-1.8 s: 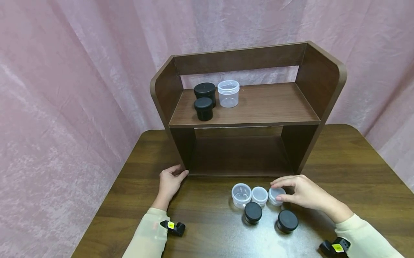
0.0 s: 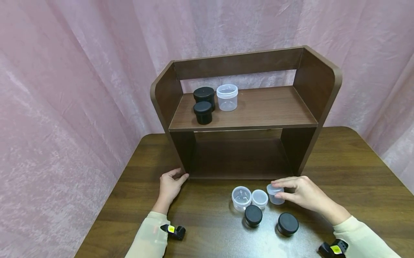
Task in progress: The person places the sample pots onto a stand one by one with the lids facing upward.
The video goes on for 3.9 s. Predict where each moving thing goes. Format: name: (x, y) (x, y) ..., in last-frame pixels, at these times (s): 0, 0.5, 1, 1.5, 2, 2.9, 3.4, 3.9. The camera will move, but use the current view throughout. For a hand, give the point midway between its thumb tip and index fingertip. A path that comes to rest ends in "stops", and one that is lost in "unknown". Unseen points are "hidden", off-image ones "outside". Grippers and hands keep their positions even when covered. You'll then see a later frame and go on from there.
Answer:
small clear plastic pot: (276, 193) (276, 192) (276, 188) (270, 176) (267, 171) (251, 144) (236, 123) (233, 115)
right hand: (271, 191) (272, 188) (273, 184) (269, 175) (265, 172) (249, 141) (235, 120) (230, 112)

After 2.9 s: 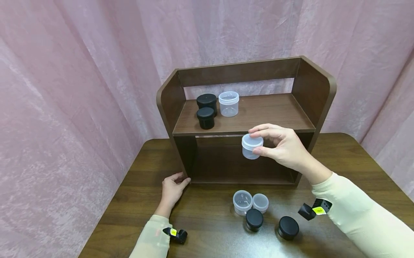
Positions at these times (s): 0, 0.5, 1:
small clear plastic pot: (252, 146) (238, 127) (235, 120)
right hand: (250, 144) (236, 124) (231, 117)

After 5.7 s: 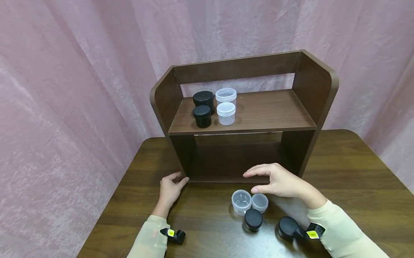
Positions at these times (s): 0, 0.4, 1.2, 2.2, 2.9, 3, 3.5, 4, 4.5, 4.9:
large clear plastic pot: (241, 202) (241, 202) (241, 202) (240, 196) (239, 195) (239, 195) (242, 191) (242, 187) (245, 182) (248, 178)
right hand: (245, 183) (244, 190) (240, 198) (240, 195) (239, 193) (239, 192) (240, 188) (241, 184) (245, 177) (248, 171)

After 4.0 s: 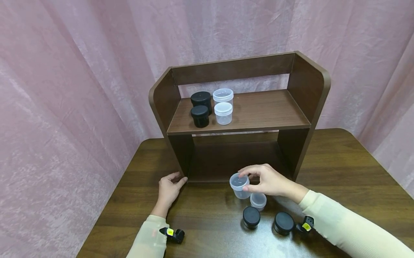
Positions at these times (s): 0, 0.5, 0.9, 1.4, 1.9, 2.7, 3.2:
large clear plastic pot: (240, 186) (243, 180) (245, 177) (254, 166) (259, 151) (257, 125) (253, 112)
right hand: (239, 182) (242, 175) (245, 170) (256, 160) (262, 146) (261, 119) (255, 106)

